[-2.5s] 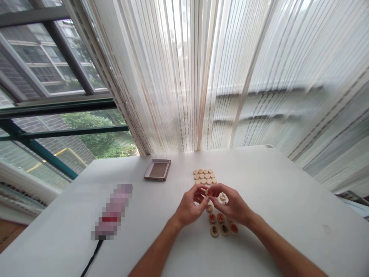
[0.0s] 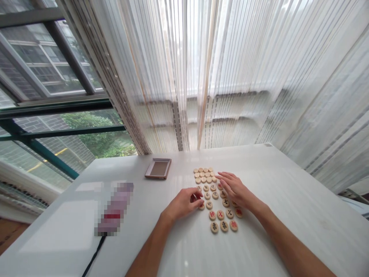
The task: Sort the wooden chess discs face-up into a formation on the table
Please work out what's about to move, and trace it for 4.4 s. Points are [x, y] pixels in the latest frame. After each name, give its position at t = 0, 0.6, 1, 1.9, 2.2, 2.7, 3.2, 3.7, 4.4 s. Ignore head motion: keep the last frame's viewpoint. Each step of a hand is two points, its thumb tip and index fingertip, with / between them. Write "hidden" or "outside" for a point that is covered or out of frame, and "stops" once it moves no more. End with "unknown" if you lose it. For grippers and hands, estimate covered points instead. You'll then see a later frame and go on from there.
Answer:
round wooden chess disc: [214, 178] [215, 180] [229, 178] [208, 189] stops
left hand: [204, 203]/[203, 201] [204, 208]/[204, 202] [203, 197]/[202, 196] [208, 195]/[209, 189] [209, 196]/[209, 191] [208, 194]/[208, 191] [211, 197]/[210, 189] [210, 196]/[209, 187] [209, 195]/[208, 186]
right hand: [222, 182]/[214, 177] [221, 183]/[214, 179] [229, 178]/[226, 177] [213, 194]/[209, 188] [212, 196]/[209, 189] [211, 194]/[209, 192] [212, 191]/[211, 191] [212, 193]/[209, 188] [211, 194]/[209, 188]

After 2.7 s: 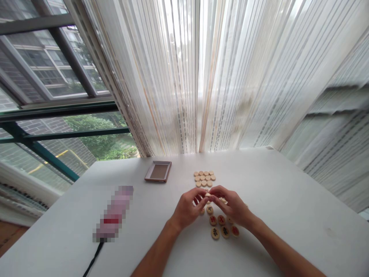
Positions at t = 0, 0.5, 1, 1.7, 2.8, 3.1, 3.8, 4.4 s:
right hand: [211, 198]/[209, 196] [213, 195]/[211, 195] [212, 197]/[209, 192] [212, 198]/[209, 192] [212, 195]/[213, 198] [218, 188]/[217, 189] [212, 200]/[208, 193] [212, 200]/[207, 195]

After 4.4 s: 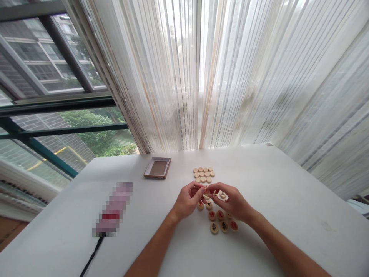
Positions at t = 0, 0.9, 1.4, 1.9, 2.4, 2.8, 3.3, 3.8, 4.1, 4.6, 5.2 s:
left hand: [205, 189]/[206, 190] [213, 200]/[212, 193] [211, 197]/[209, 190] [209, 194]/[205, 192] [205, 189]/[205, 191] [209, 195]/[207, 188] [210, 195]/[209, 186] [210, 194]/[209, 187] [210, 194]/[210, 186] [213, 199]/[214, 191] [212, 198]/[212, 190]
right hand: [211, 196]/[207, 191] [213, 192]/[212, 192] [213, 197]/[210, 191] [210, 200]/[208, 196] [210, 197]/[208, 192] [212, 195]/[209, 190] [212, 194]/[209, 188] [213, 192]/[209, 187] [214, 192]/[210, 188] [213, 194]/[214, 194] [216, 190]/[213, 188]

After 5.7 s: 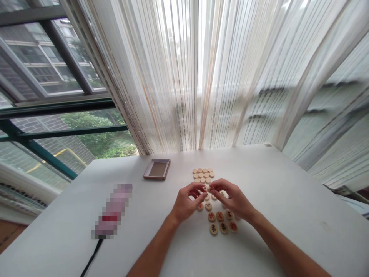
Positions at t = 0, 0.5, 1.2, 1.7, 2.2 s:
round wooden chess disc: [208, 188] [224, 176] [221, 182] [222, 183] [215, 196]
left hand: [206, 193]/[205, 187] [189, 184]/[192, 181] [189, 189]/[198, 179] [198, 200]/[195, 186] [200, 204]/[195, 185]
right hand: [213, 192]/[210, 187] [225, 180]/[223, 175] [222, 183]/[220, 181] [223, 184]/[221, 183] [218, 198]/[218, 200]

